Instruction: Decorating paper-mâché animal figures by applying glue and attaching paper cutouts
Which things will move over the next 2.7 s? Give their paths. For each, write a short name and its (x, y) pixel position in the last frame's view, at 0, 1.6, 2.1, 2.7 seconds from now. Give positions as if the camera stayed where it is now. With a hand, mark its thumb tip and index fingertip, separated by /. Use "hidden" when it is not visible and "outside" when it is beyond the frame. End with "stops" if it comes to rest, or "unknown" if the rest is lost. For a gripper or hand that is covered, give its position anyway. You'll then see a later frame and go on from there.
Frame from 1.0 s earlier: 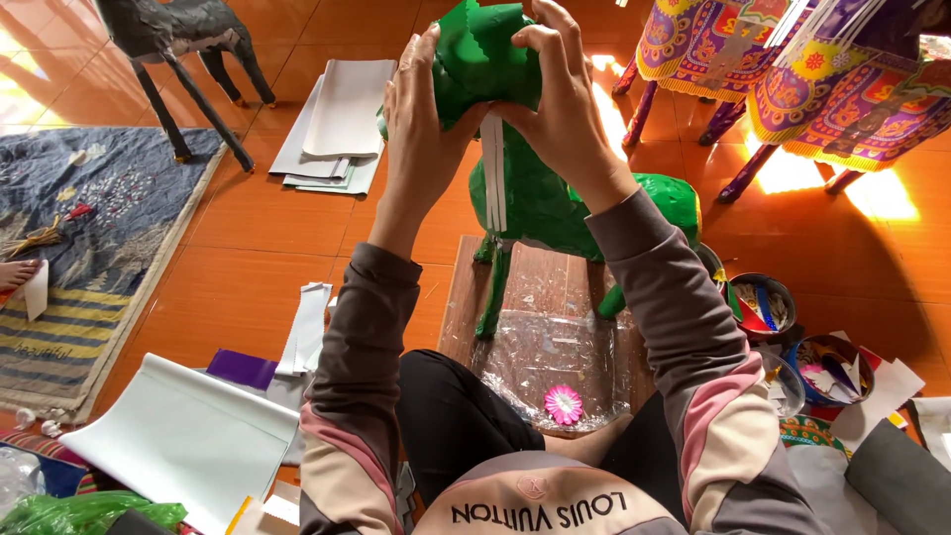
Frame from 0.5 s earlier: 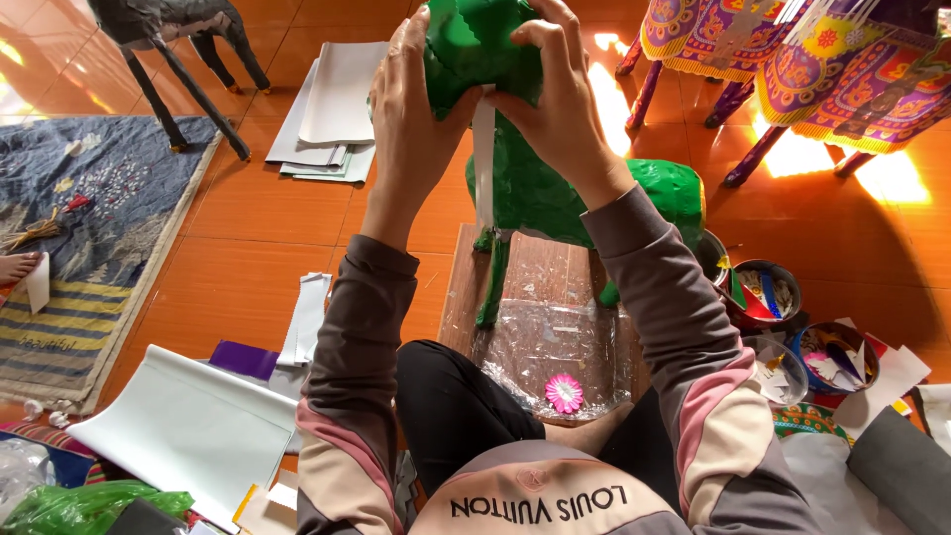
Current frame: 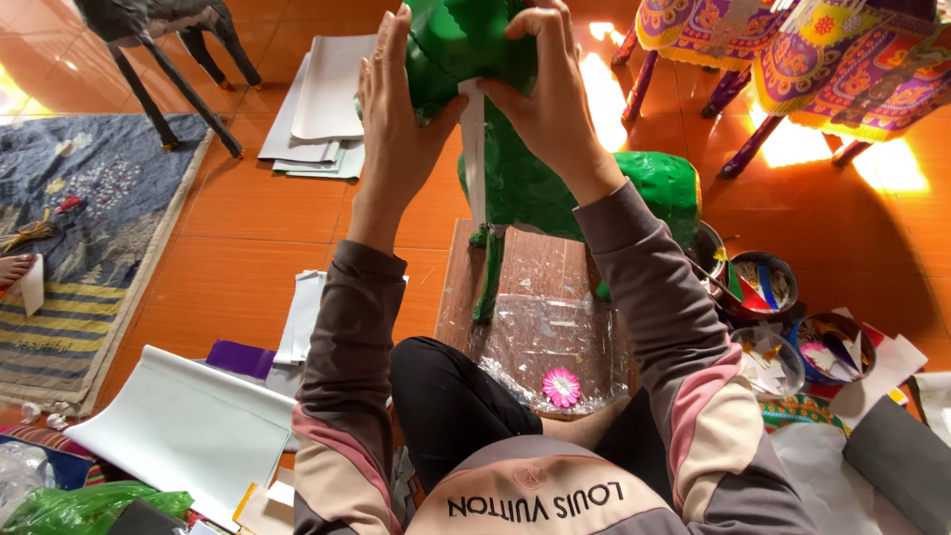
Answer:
blue-handled scissors: hidden (672, 332) (643, 348) (650, 338)
left hand: (461, 91)/(403, 17) (451, 332)/(448, 334) (445, 334)/(444, 338) (444, 334)/(443, 343)
right hand: (484, 78)/(513, 38) (755, 339)/(753, 344) (659, 353)/(662, 354) (669, 339)/(667, 341)

